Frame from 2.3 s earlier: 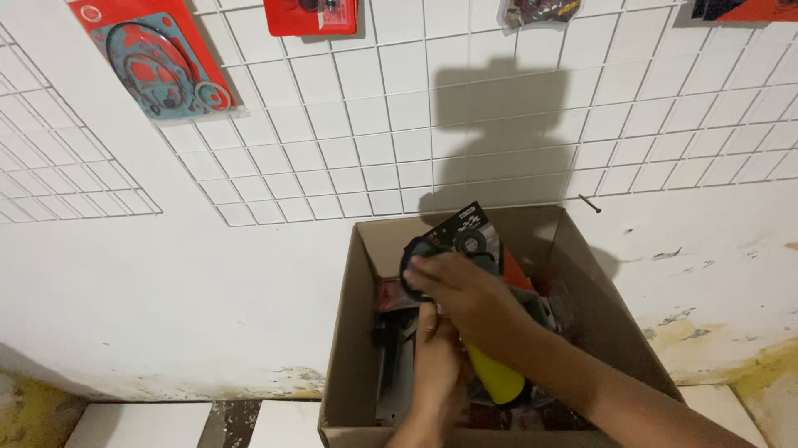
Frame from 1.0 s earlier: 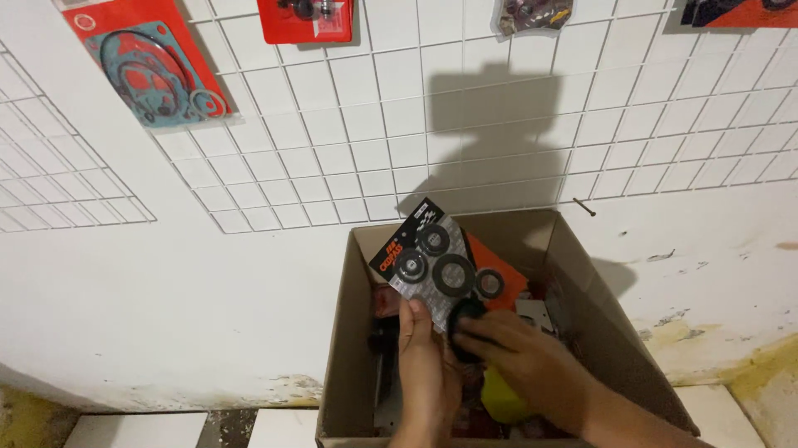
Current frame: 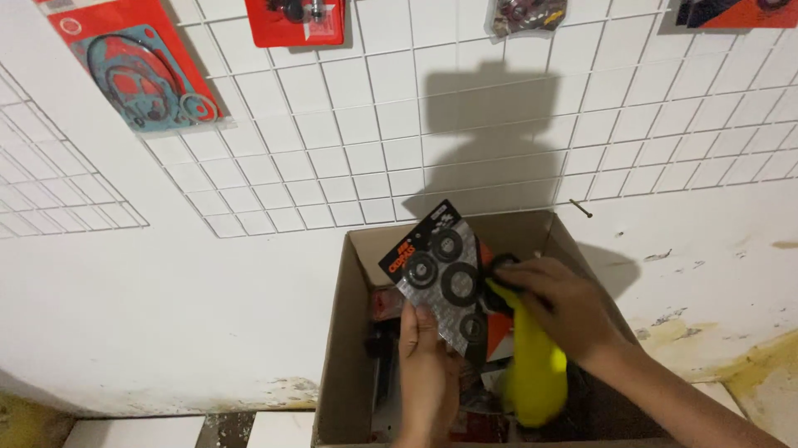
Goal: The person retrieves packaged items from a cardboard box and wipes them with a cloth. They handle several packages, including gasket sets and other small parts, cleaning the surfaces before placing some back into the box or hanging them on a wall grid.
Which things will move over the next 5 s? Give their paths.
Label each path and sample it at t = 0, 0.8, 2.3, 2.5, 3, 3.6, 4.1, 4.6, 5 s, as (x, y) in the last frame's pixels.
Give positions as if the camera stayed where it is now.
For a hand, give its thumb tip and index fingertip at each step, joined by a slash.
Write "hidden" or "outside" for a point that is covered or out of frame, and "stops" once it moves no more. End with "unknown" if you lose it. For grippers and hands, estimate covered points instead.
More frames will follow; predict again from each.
black and orange oil seal package: (449, 276) (445, 291) (453, 296) (463, 262) (447, 263) (433, 266) (441, 283) (430, 289) (432, 284)
yellow and dark gray cloth: (530, 348) (542, 346) (473, 298) (506, 293) (466, 349) (483, 316) (485, 316) (464, 316) (470, 302)
left hand: (421, 307)/(435, 277) (403, 276)/(422, 256) (386, 269)/(439, 245) (378, 269)/(433, 244) (392, 267)/(418, 241) (379, 264)/(420, 254) (379, 264)/(427, 237) (378, 266)/(430, 241) (412, 266)/(424, 244)
right hand: (526, 300)/(503, 276) (539, 314)/(500, 296) (464, 276)/(445, 252) (432, 319)/(415, 292) (441, 334)/(430, 316) (499, 274)/(484, 250) (474, 256)/(459, 225) (444, 246)/(436, 218) (446, 239)/(437, 212)

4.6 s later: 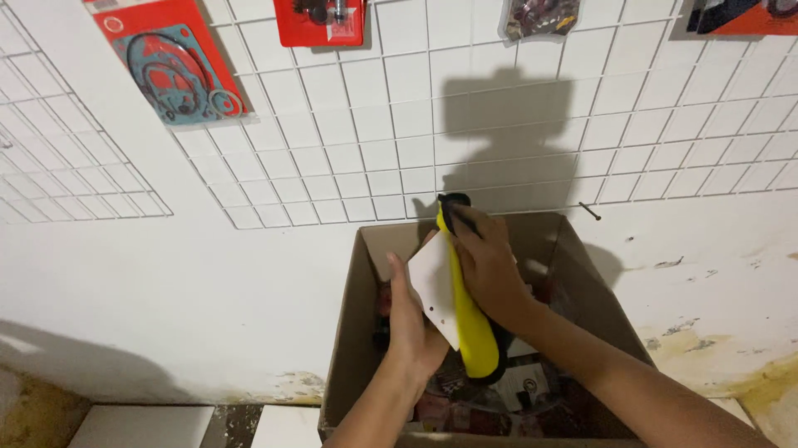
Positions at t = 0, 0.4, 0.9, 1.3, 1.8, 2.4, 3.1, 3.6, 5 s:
black and orange oil seal package: (439, 284) (441, 279) (449, 287) (455, 249) (442, 258) (477, 234) (433, 249) (438, 256) (429, 248)
yellow and dark gray cloth: (471, 311) (477, 299) (488, 319) (515, 294) (472, 310) (459, 320) (480, 331) (486, 320) (456, 347)
left hand: (389, 259)/(440, 237) (423, 260)/(434, 240) (397, 265)/(422, 270) (434, 269)/(437, 249) (424, 265)/(438, 241) (440, 273)/(455, 250) (412, 268)/(425, 247) (412, 261)/(428, 243) (384, 260)/(389, 232)
right hand: (454, 242)/(447, 215) (456, 236)/(448, 209) (508, 295)/(482, 270) (548, 242)/(541, 217) (477, 272)/(459, 231) (454, 277)/(421, 249) (461, 264)/(438, 250) (487, 292)/(460, 261) (462, 368)/(432, 329)

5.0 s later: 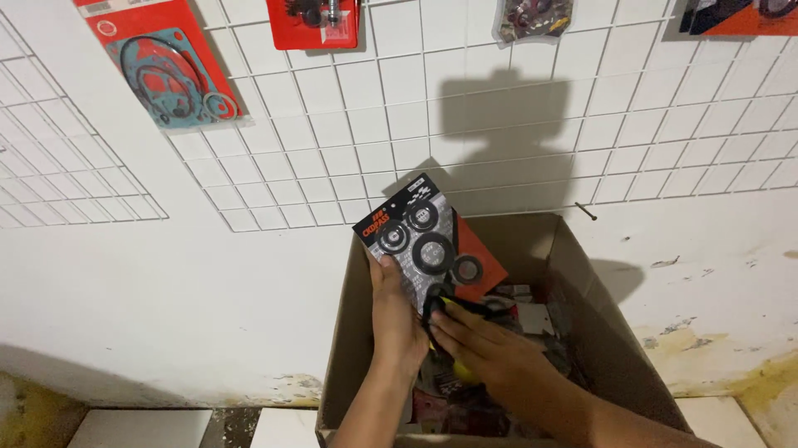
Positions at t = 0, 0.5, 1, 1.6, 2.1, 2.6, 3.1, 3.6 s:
black and orange oil seal package: (430, 249) (425, 251) (427, 259) (441, 259) (443, 269) (436, 261) (439, 253) (438, 254)
yellow and dark gray cloth: (456, 348) (491, 348) (498, 333) (473, 303) (482, 290) (478, 315) (460, 347) (502, 364)
left hand: (385, 261)/(390, 233) (385, 260)/(395, 240) (393, 260)/(388, 234) (418, 267)/(425, 244) (429, 269)/(441, 252) (404, 264)/(412, 241) (399, 262)/(416, 244) (394, 254)/(404, 232)
right hand: (462, 370)/(432, 330) (495, 325)/(472, 291) (497, 312)/(470, 276) (471, 257)/(458, 225) (478, 241)/(464, 204) (475, 272)/(464, 243) (450, 347)/(428, 320) (496, 338)/(483, 323)

